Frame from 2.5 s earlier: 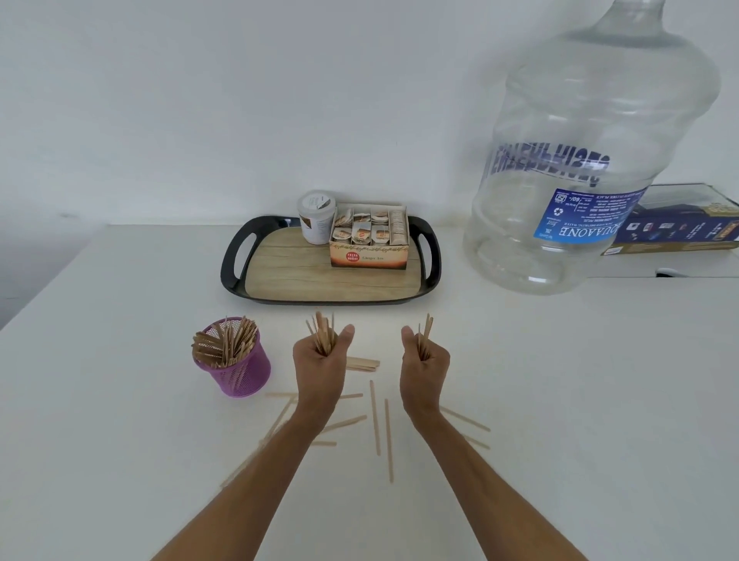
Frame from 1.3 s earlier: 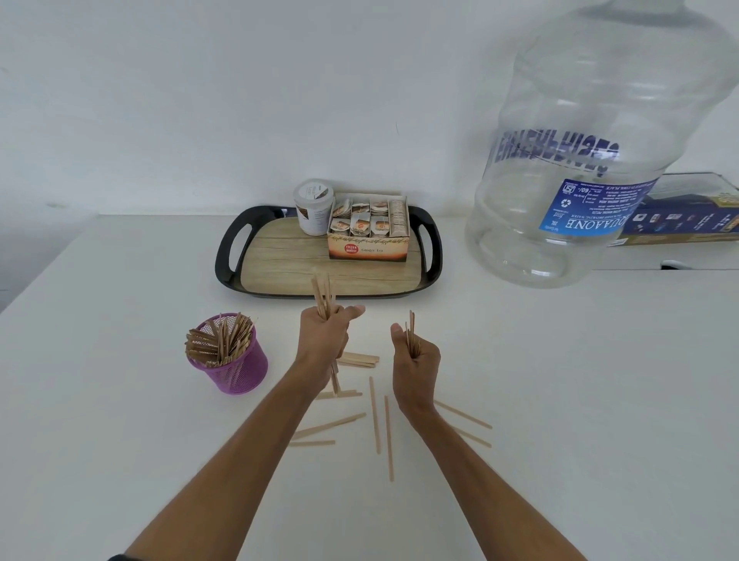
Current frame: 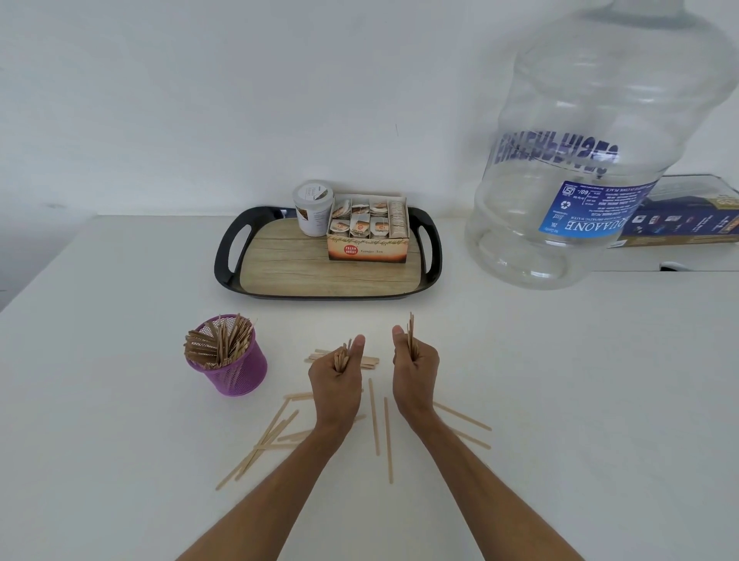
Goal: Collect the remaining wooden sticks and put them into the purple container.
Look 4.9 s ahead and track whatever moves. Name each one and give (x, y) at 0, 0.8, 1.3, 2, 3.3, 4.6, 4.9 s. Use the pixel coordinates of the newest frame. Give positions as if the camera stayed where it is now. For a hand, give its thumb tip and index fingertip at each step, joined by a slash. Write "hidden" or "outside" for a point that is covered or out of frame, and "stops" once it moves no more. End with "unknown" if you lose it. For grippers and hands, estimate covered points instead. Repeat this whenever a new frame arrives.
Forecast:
bunch of wooden sticks: (342, 357) (342, 357) (327, 349) (170, 324) hidden hidden hidden
bunch of wooden sticks: (411, 340) (412, 350) (409, 340) (249, 321) hidden hidden hidden
small bunch of wooden sticks: (271, 437) (271, 437) (271, 437) (271, 437) (271, 437) (321, 525) (330, 521)
small bunch of wooden sticks: (365, 362) (365, 362) (365, 362) (365, 362) (335, 355) (441, 395) (433, 396)
left hand: (358, 340)/(351, 378) (360, 335)/(353, 375) (339, 324)/(344, 371) (143, 274)/(200, 287) (287, 417)/(265, 406) (326, 442)/(326, 427) (353, 437)/(327, 386)
right hand: (397, 329)/(407, 368) (393, 327)/(406, 366) (401, 312)/(395, 356) (266, 270)/(222, 288) (334, 355)/(336, 339) (440, 423)/(449, 392) (443, 420)/(441, 403)

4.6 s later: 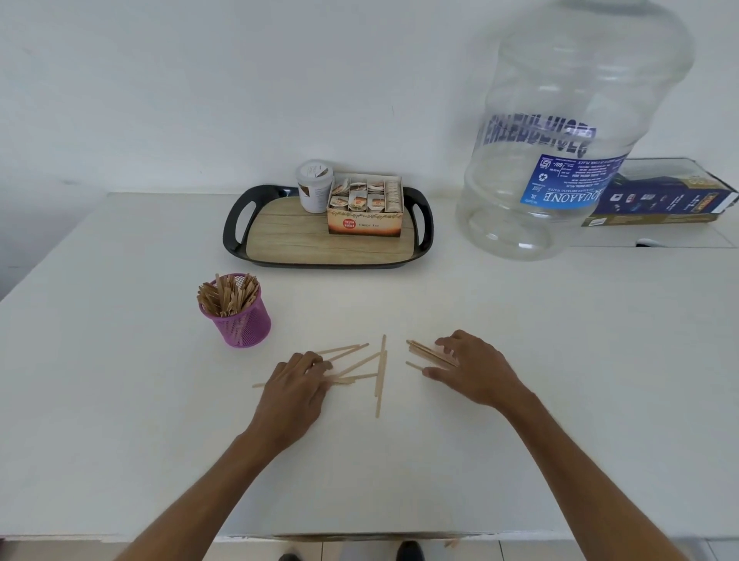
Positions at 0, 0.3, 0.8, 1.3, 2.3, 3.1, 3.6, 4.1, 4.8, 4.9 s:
small bunch of wooden sticks: (323, 370) (328, 371) (335, 359) (338, 353) (334, 351) (302, 314) (301, 341) (293, 332) (280, 326) (284, 328)
small bunch of wooden sticks: (431, 354) (423, 355) (380, 357) (378, 348) (375, 349) (404, 330) (381, 347) (381, 347) (364, 354) (367, 348)
left hand: (325, 384)/(325, 372) (349, 377)/(327, 339) (327, 370)/(325, 367) (324, 362)/(325, 361) (305, 371)/(323, 362) (304, 307)/(307, 306) (320, 322)/(310, 353) (306, 301)/(305, 338) (283, 284)/(276, 319) (293, 290)/(288, 328)
right hand: (426, 368)/(436, 345) (429, 366)/(428, 354) (367, 362)/(389, 358) (381, 354)/(390, 358) (391, 358)/(389, 354) (405, 326)/(392, 329) (362, 341)/(382, 371) (353, 342)/(374, 367) (330, 359)/(331, 364) (332, 352)/(333, 356)

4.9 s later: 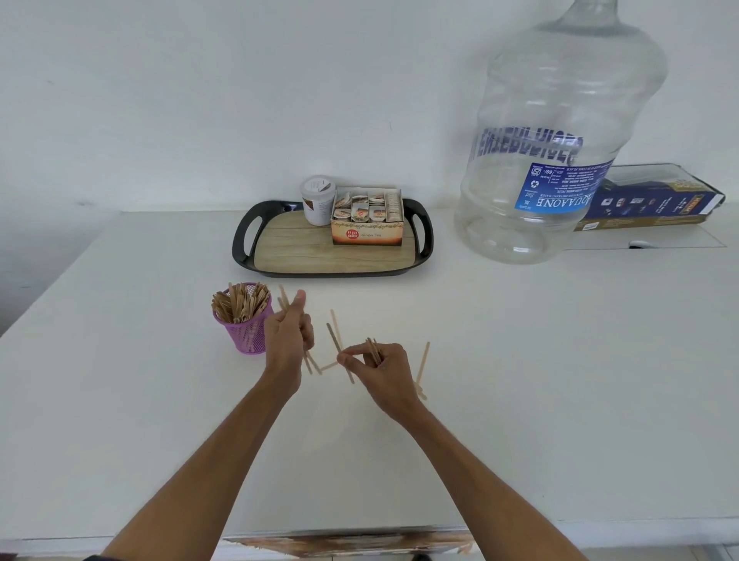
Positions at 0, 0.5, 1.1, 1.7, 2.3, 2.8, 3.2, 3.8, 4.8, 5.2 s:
small bunch of wooden sticks: (298, 327) (322, 321) (309, 325) (312, 327) (324, 336) (325, 351) (320, 321) (338, 330) (354, 354) (358, 354)
small bunch of wooden sticks: (374, 352) (372, 338) (381, 331) (382, 327) (377, 332) (369, 342) (386, 322) (438, 351) (383, 356) (382, 366)
left hand: (304, 295)/(300, 330) (338, 311)/(360, 329) (331, 309)/(332, 346) (321, 303)/(338, 343) (344, 320)/(329, 351) (336, 328)/(335, 366) (339, 319)/(324, 343) (330, 329)/(324, 334) (343, 355)/(337, 359) (339, 360)/(338, 361)
right hand: (341, 353)/(342, 357) (340, 333)/(340, 333) (363, 321)/(358, 348) (365, 317)/(359, 344) (363, 314)/(378, 347) (353, 329)/(366, 354) (363, 319)/(389, 341) (430, 358)/(436, 360) (394, 358)/(400, 360) (386, 368)/(399, 362)

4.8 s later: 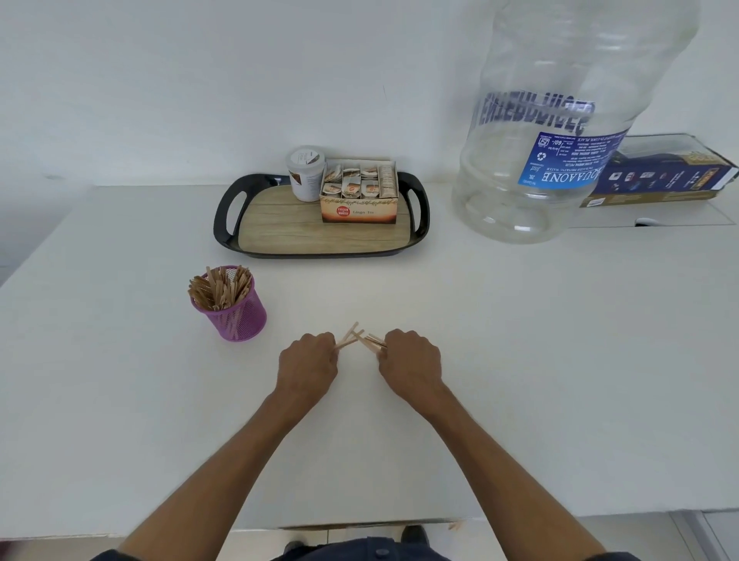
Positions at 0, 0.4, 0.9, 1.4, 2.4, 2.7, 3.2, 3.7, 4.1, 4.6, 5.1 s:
small bunch of wooden sticks: (344, 341) (348, 341) (343, 323) (337, 320) (317, 308) (320, 312) (323, 322) (320, 313) (328, 326) (326, 326) (318, 317)
small bunch of wooden sticks: (374, 344) (373, 354) (392, 336) (397, 329) (389, 308) (382, 313) (374, 320) (379, 311) (375, 318) (374, 317) (378, 309)
left hand: (332, 342)/(326, 346) (328, 347)/(327, 349) (339, 325)/(337, 338) (339, 317)/(342, 329) (332, 318)/(348, 316) (330, 292)/(348, 318) (336, 301)/(329, 343) (343, 289)/(352, 310) (341, 305)/(341, 345) (339, 308)/(329, 345) (324, 293)/(347, 325)
right hand: (386, 345)/(392, 347) (377, 356)/(391, 349) (390, 323)/(385, 344) (395, 313)/(387, 324) (372, 295)/(391, 329) (366, 299)/(385, 331) (358, 303)/(373, 336) (363, 292)/(379, 326) (360, 303)/(377, 335) (356, 304)/(376, 336) (364, 290)/(373, 330)

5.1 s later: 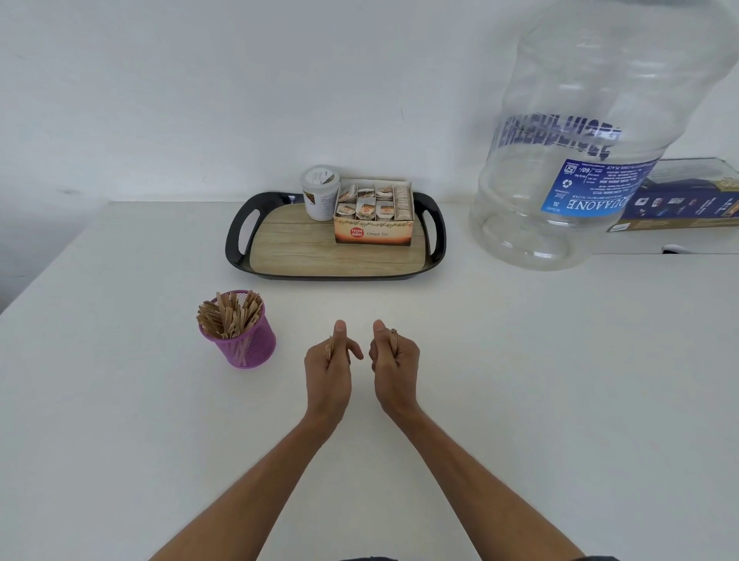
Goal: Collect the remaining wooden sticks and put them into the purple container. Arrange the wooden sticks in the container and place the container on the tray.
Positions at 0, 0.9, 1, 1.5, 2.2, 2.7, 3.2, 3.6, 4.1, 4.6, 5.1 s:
purple mesh container: (241, 333) (241, 333) (241, 333) (241, 333) (241, 333) (241, 333) (241, 333) (263, 311) (321, 280) (367, 289) (357, 327)
small bunch of wooden sticks: (330, 349) (308, 348) (283, 340) (182, 301) (206, 310) hidden hidden hidden hidden hidden hidden
small bunch of wooden sticks: (394, 342) (377, 330) (371, 316) (274, 280) (254, 295) hidden hidden hidden hidden hidden hidden
left hand: (338, 324)/(361, 358) (315, 323)/(346, 358) (291, 308)/(332, 337) (161, 258)/(204, 259) (213, 285)/(220, 275) (209, 288)/(227, 282) (177, 276)/(219, 282) (205, 294)/(241, 299) (257, 360)/(244, 328) stops
right hand: (380, 322)/(388, 364) (363, 312)/(368, 361) (355, 296)/(346, 345) (279, 242)/(243, 265) (227, 273)/(227, 271) (231, 284)/(222, 292) (250, 314)/(250, 282) (235, 344)/(270, 291) (291, 312)/(337, 264) (332, 318)/(377, 282) (333, 357)/(367, 306)

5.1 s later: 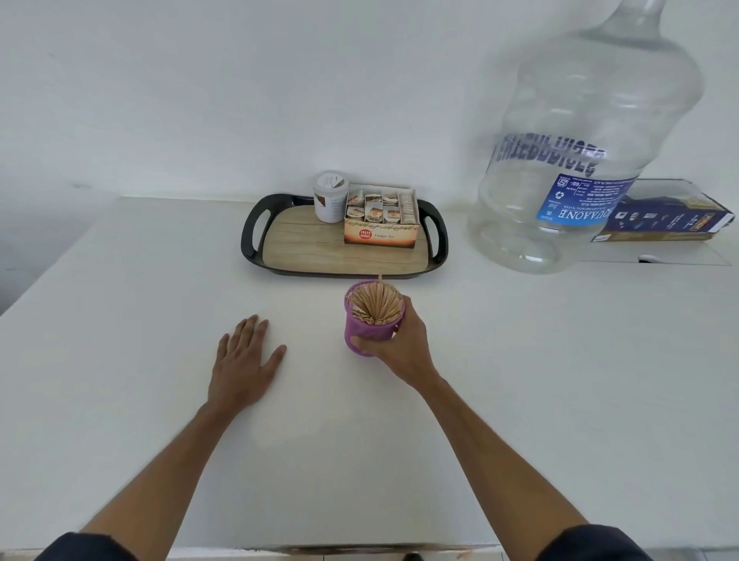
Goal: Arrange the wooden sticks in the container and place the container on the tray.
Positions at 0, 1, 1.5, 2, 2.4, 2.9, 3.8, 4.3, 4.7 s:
purple mesh container: (373, 317) (367, 324) (366, 318) (380, 292) (377, 299) (363, 317) (351, 326) (347, 324) (345, 323)
left hand: (279, 347)/(261, 321) (279, 347)/(261, 321) (280, 346)/(261, 321) (279, 347)/(261, 321) (279, 347)/(262, 322) (310, 356)/(291, 310) (369, 358)/(353, 298) (362, 356)/(343, 298) (362, 355)/(343, 296)
right hand: (352, 344)/(382, 298) (340, 343)/(383, 309) (351, 334)/(385, 299) (360, 316)/(398, 282) (358, 322)/(398, 286) (348, 341)/(380, 297) (361, 296)/(366, 281) (364, 301)/(361, 287) (356, 318)/(360, 322)

